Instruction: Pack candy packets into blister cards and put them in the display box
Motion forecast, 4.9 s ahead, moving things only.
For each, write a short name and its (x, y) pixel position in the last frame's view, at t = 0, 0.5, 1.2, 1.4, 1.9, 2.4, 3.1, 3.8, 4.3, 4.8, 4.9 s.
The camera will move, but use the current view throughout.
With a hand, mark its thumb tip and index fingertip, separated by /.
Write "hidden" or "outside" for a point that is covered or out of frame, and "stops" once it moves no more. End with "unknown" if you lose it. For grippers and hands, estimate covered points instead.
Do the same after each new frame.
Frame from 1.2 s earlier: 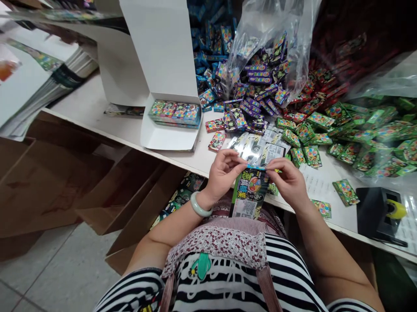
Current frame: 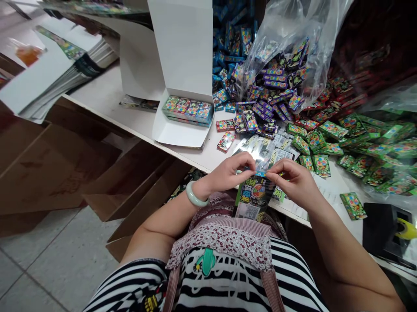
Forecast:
left hand: (255, 171)/(255, 173) (257, 175)/(259, 171) (258, 173)/(260, 167) (257, 174)/(259, 169) (263, 177)/(259, 171) (269, 176)/(263, 174) (255, 170)/(250, 167) (251, 169)/(249, 167) (253, 172)/(251, 165) (252, 172)/(253, 163) (252, 173)/(252, 167)
right hand: (264, 171)/(270, 177) (265, 165)/(270, 171) (267, 162)/(267, 166) (266, 162)/(266, 166) (263, 165)/(272, 166) (267, 168)/(276, 172) (265, 173)/(260, 164) (259, 170)/(253, 162) (260, 171)/(251, 170) (270, 176)/(270, 171) (271, 177)/(270, 172)

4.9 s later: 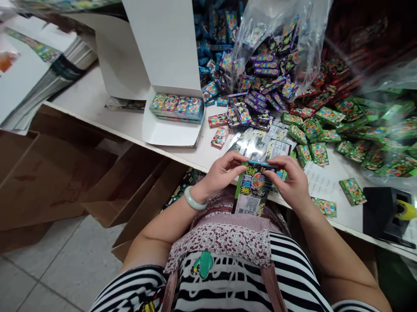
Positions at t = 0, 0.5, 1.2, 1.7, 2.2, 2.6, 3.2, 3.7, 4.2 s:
blister card with blue end: (253, 188) (253, 192) (258, 188) (258, 187) (258, 190) (256, 188) (261, 188) (172, 98) (175, 100)
left hand: (247, 168)/(247, 162) (247, 172)/(244, 169) (258, 164)/(256, 160) (256, 165)/(255, 160) (257, 165)/(257, 165) (265, 168)/(254, 161) (253, 186)/(255, 176) (169, 103)/(175, 95) (222, 140)/(223, 123)
right hand: (267, 171)/(266, 166) (268, 172)/(266, 173) (312, 163)/(311, 160) (317, 166)/(318, 167) (266, 162)/(270, 164) (260, 157)/(266, 161) (265, 159)/(267, 161) (269, 166)/(267, 168) (289, 162)/(288, 159)

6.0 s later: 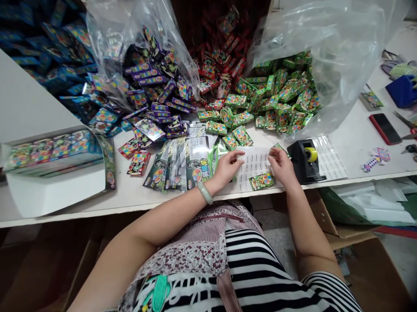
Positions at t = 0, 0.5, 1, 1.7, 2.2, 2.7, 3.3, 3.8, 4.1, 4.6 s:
right hand: (266, 157)/(270, 150) (269, 155)/(273, 150) (268, 156)/(267, 152) (269, 160)/(270, 161) (267, 158)/(270, 162) (261, 160)/(265, 162) (258, 162)/(263, 162) (253, 161)/(259, 162) (253, 160)/(258, 161) (253, 160)/(256, 159)

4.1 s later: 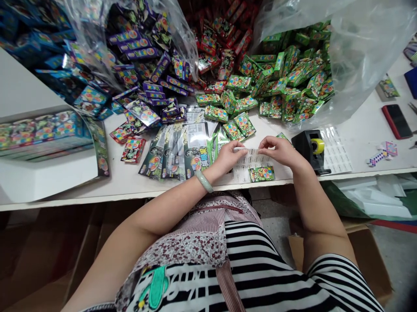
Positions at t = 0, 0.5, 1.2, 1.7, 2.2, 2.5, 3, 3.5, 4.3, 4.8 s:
white sticker sheet: (253, 162) (251, 163) (247, 163) (244, 164) (239, 165) (241, 163) (249, 162) (249, 160) (227, 175) (227, 175)
green candy packet: (262, 173) (262, 173) (262, 173) (262, 173) (262, 173) (262, 173) (262, 173) (262, 173) (255, 164) (243, 173)
left hand: (246, 152)/(244, 150) (246, 152)/(244, 151) (243, 151)/(238, 153) (243, 151)/(238, 154) (243, 152)/(236, 159) (241, 155)/(240, 153) (240, 155)/(238, 154) (236, 154)/(240, 143) (238, 157)/(242, 144) (203, 154)/(203, 144)
right hand: (255, 151)/(260, 151) (255, 150)/(259, 149) (248, 149)/(248, 147) (241, 150)/(241, 150) (245, 148)/(242, 148) (248, 150)/(244, 139) (261, 152)/(259, 142) (264, 154)/(263, 147) (255, 170)/(250, 161) (219, 151)/(214, 147)

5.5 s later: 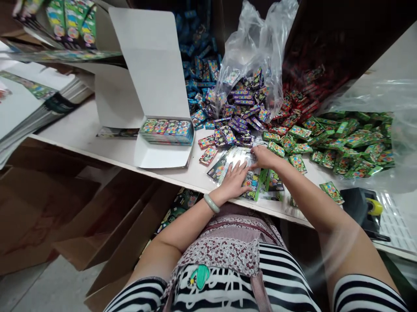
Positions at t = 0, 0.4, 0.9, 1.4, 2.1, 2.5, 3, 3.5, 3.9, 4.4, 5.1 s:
green and black blister card: (248, 176) (248, 177) (247, 176) (253, 164) (247, 159) (248, 157) (250, 177) (257, 201) (259, 203) (257, 203) (253, 203)
left hand: (251, 189)/(250, 167) (248, 190)/(244, 164) (247, 191)/(245, 164) (242, 161)/(245, 159) (237, 157)/(241, 148) (243, 159)/(244, 155) (242, 166)/(241, 157) (250, 187)/(252, 170) (258, 174)/(257, 167) (262, 175)/(255, 175) (253, 182)/(252, 182)
right hand: (249, 169)/(250, 153) (249, 172)/(252, 157) (246, 166)/(250, 155) (260, 162)/(264, 161) (268, 155)/(272, 139) (253, 165)/(254, 165) (255, 192)/(258, 188) (272, 186)/(271, 176) (276, 178)/(278, 174) (269, 177)/(272, 179) (264, 187)/(264, 186)

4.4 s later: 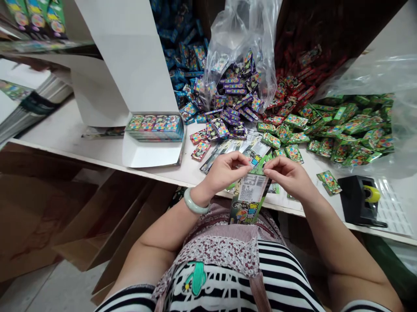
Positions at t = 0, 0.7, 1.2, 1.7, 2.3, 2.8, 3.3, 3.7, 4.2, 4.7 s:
green and black blister card: (249, 198) (245, 199) (249, 194) (249, 193) (248, 196) (245, 194) (248, 196) (231, 166) (231, 166) (224, 161)
green candy packet: (294, 153) (294, 153) (294, 153) (294, 153) (294, 153) (294, 153) (294, 153) (294, 152) (289, 148) (257, 155)
left hand: (254, 169)/(248, 169) (245, 176)/(245, 177) (243, 170)/(241, 168) (243, 168)/(242, 167) (250, 171)/(249, 171) (253, 172)/(247, 169) (253, 172)/(250, 164) (216, 145)/(214, 140) (222, 171)/(216, 149) (223, 177)/(221, 146)
right hand: (262, 170)/(266, 172) (257, 181)/(257, 179) (325, 181)/(320, 178) (321, 188)/(316, 188) (256, 167)/(256, 171) (252, 165)/(252, 167) (247, 166)/(248, 163) (291, 152)/(293, 149) (292, 153)/(292, 152) (263, 157)/(263, 153)

